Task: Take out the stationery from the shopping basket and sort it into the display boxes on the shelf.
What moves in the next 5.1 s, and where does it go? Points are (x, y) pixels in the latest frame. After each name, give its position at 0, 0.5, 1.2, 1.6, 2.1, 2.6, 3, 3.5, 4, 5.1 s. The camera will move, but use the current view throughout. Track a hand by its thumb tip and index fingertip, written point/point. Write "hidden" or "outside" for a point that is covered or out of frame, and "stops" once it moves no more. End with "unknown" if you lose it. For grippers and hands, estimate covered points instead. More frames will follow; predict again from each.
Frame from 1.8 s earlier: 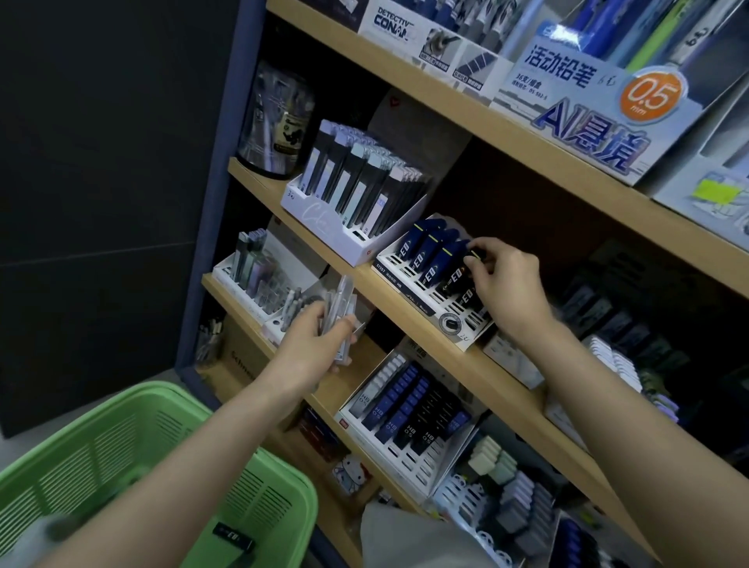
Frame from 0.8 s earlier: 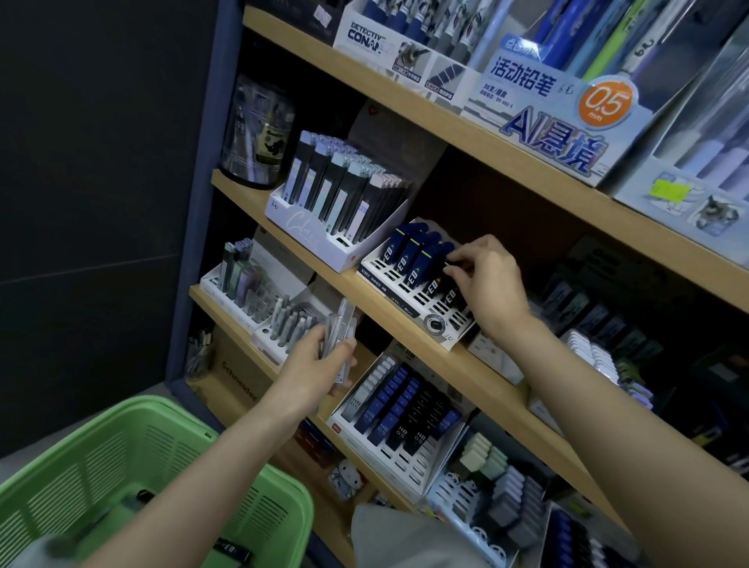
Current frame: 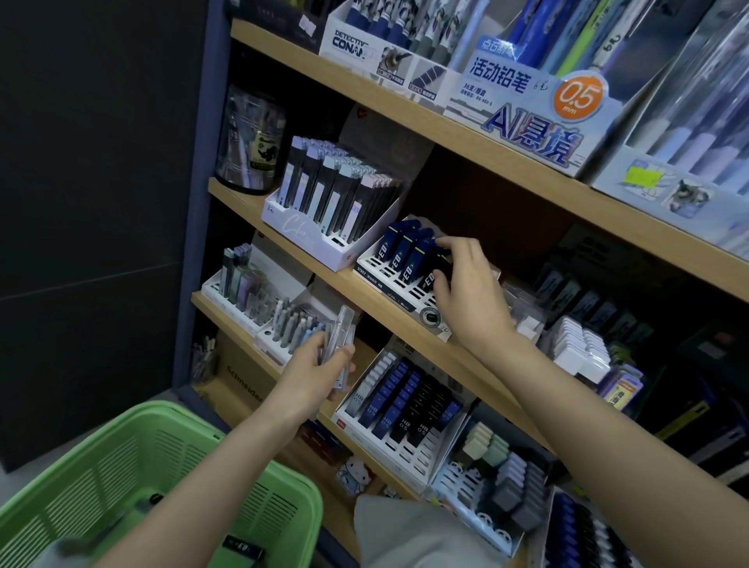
bunch of clear lead cases: (339, 340) (339, 335) (345, 338) (346, 336) (348, 337) (373, 343) (384, 354) (386, 351) (390, 373) (387, 361)
clear pencil lead case: hidden hidden hidden hidden (375, 334) (533, 298) (524, 313) (519, 318) hidden hidden
clear pencil lead case: hidden hidden hidden hidden hidden hidden hidden hidden (403, 362) (466, 346)
left hand: (351, 340)/(354, 337) (350, 334)/(354, 331) (358, 338)/(361, 332) (359, 338)/(362, 335) (368, 338)/(375, 337) (389, 352)/(390, 354) (400, 363)/(398, 369) (401, 362)/(403, 362) (415, 386)/(412, 385) (420, 368)/(420, 363)
right hand: (439, 268)/(440, 237) (444, 246)/(442, 240) (439, 255)/(434, 230) (425, 260)/(425, 224) (383, 312)/(379, 318) (557, 280)/(557, 269) (531, 297)/(528, 287) (520, 311)/(523, 293) (400, 339)/(399, 346) (485, 356)/(489, 346)

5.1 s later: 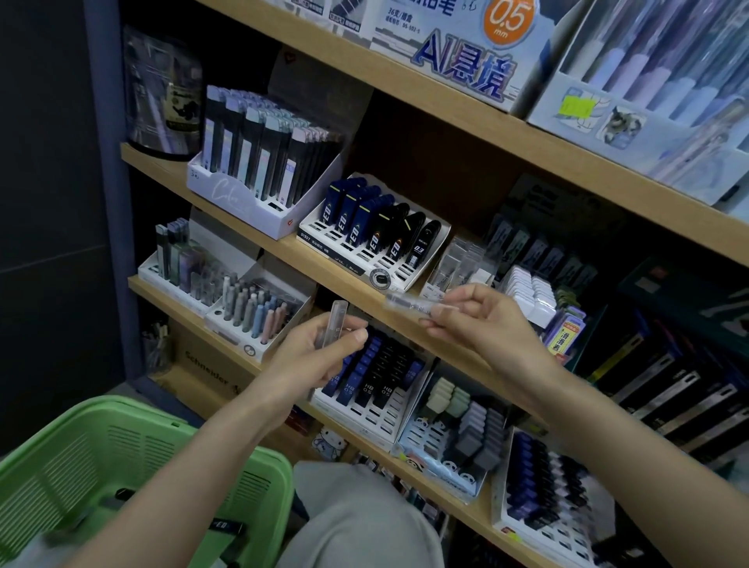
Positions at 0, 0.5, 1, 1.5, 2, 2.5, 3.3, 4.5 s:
bunch of clear lead cases: (334, 328) (322, 317) (332, 320) (340, 324) (343, 338) (334, 337) (322, 335) (342, 326)
clear pencil lead case: (413, 305) (377, 321) (488, 254) (468, 273) hidden hidden hidden hidden
clear pencil lead case: hidden hidden hidden hidden (357, 334) (358, 338) (478, 264) (470, 271)
left hand: (367, 331)/(369, 326) (352, 322)/(356, 324) (343, 320)/(343, 335) (346, 318)/(357, 329) (372, 336)/(377, 352) (342, 328)/(356, 308) (337, 326)/(345, 330) (344, 340)/(349, 336)
right hand: (432, 313)/(436, 302) (400, 327)/(398, 314) (509, 235)/(515, 225) (465, 266)/(470, 253) (358, 319)/(351, 320) (369, 361)/(368, 348) (493, 242)/(505, 236) (464, 264)/(471, 241)

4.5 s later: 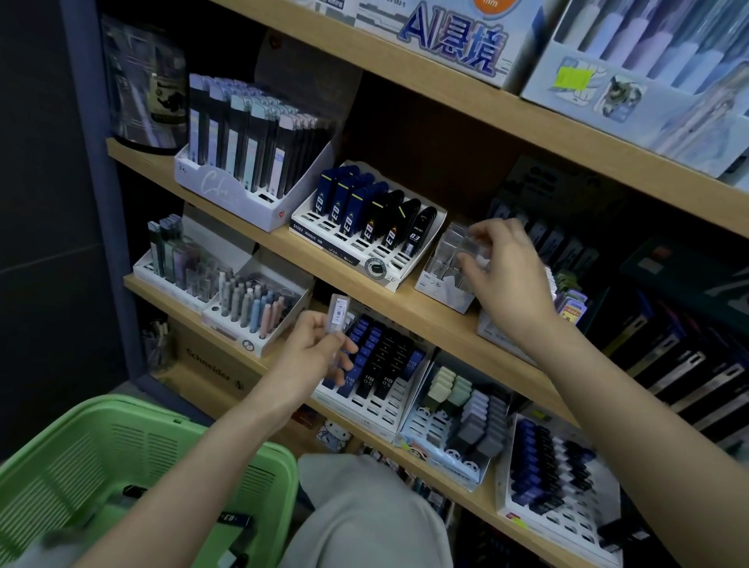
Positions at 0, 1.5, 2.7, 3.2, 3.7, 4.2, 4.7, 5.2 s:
bunch of clear lead cases: (337, 317) (503, 255) (475, 257) (480, 255) hidden hidden hidden hidden
left hand: (341, 332)/(345, 327) (494, 279)/(490, 248) (467, 286)/(482, 250) (465, 286)/(483, 244) (292, 336)/(287, 317) outside/(55, 540) unknown
right hand: (460, 250)/(467, 227) (521, 239)/(518, 228) (489, 239)/(486, 241) (497, 231)/(493, 226) (362, 302)/(360, 287) (204, 478)/(194, 466) unknown

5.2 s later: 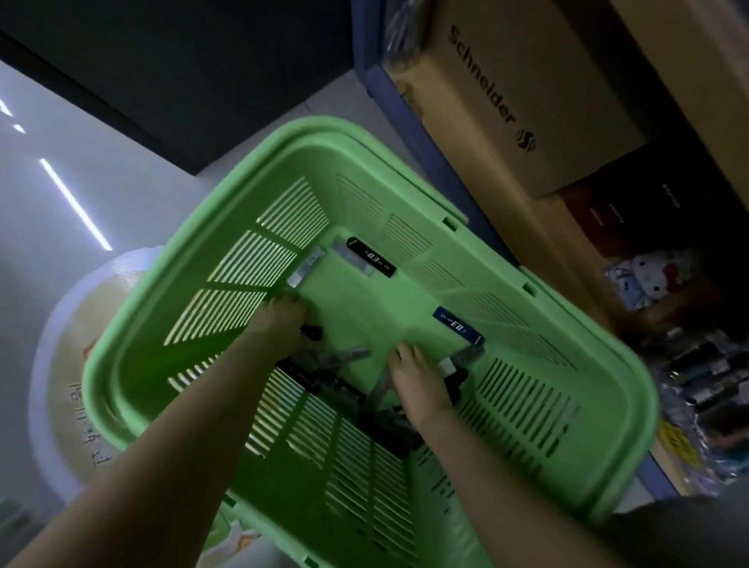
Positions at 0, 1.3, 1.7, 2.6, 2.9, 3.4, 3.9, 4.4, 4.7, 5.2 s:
blue pencil lead case: hidden (343, 392) hidden hidden hidden (331, 424) outside hidden hidden hidden
blue pencil lead case: hidden hidden hidden hidden hidden (292, 452) outside hidden hidden hidden
clear pencil lead case: hidden (294, 286) (294, 291) (284, 318) (270, 342) (266, 383) outside hidden hidden hidden
left hand: (314, 335)/(306, 312) (313, 280)/(314, 286) (312, 286)/(311, 289) (304, 316)/(303, 318) (292, 339)/(286, 346) (296, 353)/(328, 378) outside unknown
right hand: (404, 392)/(396, 366) (358, 355)/(362, 341) (340, 392)/(340, 379) (304, 409)/(320, 427) (319, 418)/(334, 396) (304, 344)/(288, 392) unknown

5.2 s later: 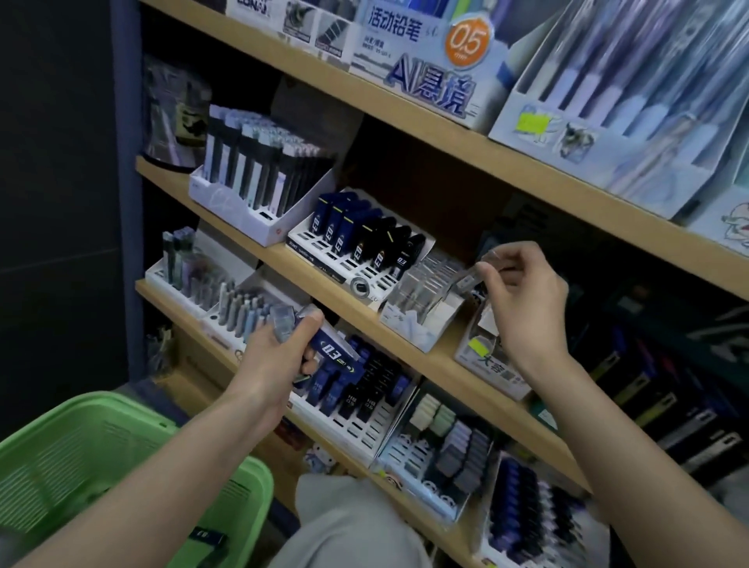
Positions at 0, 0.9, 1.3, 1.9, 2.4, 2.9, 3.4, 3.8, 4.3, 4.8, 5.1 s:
clear pencil lead case: (330, 334) (361, 327) (372, 319) (478, 277) (473, 269) (453, 286) hidden hidden hidden hidden hidden
blue pencil lead case: (335, 351) (366, 348) (379, 355) (378, 355) (382, 356) (381, 356) (368, 351) (334, 305) (315, 207) stops
blue pencil lead case: (269, 385) (325, 366) (341, 372) hidden hidden hidden hidden (269, 356) (225, 328) (230, 329) (219, 333)
clear pencil lead case: (283, 323) (313, 312) (330, 315) (322, 313) (330, 313) (330, 315) (309, 309) (264, 293) (205, 284) (210, 290) (203, 294)
left hand: (320, 311)/(309, 337) (349, 297)/(341, 319) (367, 301)/(375, 320) (364, 301)/(360, 317) (368, 305)/(366, 320) (368, 307)/(365, 323) (353, 303)/(353, 311) (299, 280)/(303, 300) (218, 280)/(233, 294) (220, 282)/(231, 290) (210, 287)/(223, 294)
right hand: (481, 259)/(489, 253) (471, 266)/(480, 253) (369, 320)/(364, 320) (472, 274)/(486, 264) (488, 245)/(492, 250) (471, 274)/(466, 264) (371, 301)/(366, 299) (318, 309)/(315, 276) (323, 202)/(329, 186) (321, 211)/(323, 202) (332, 200)/(335, 190)

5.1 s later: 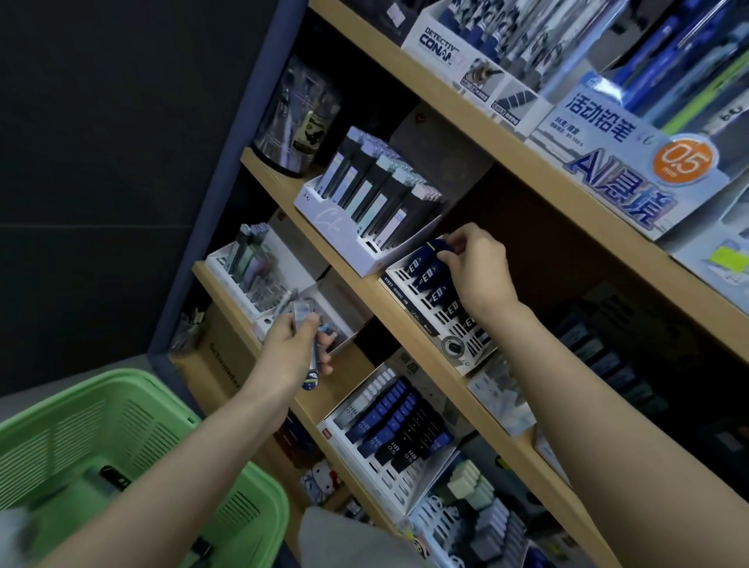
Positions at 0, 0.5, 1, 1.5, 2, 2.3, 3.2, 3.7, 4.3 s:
blue pencil lead case: (310, 362) (306, 358) (323, 326) (438, 258) (425, 253) (426, 250) (428, 250) hidden hidden
clear pencil lead case: (303, 316) (292, 316) (300, 335) (288, 361) (296, 360) (301, 360) (324, 333) (344, 370) (584, 405)
left hand: (312, 311)/(322, 321) (303, 313)/(317, 321) (309, 308)/(337, 314) (297, 334)/(306, 336) (300, 329)/(309, 326) (307, 333)/(314, 329) (339, 325)/(344, 324) (347, 378)/(346, 365) (568, 405)/(565, 401)
right hand: (444, 249)/(447, 239) (426, 248)/(426, 234) (314, 341)/(319, 327) (440, 253)/(437, 248) (426, 239)/(424, 231) (426, 241)/(428, 240) (428, 240)/(428, 224) (367, 385)/(369, 366) (624, 387)/(617, 390)

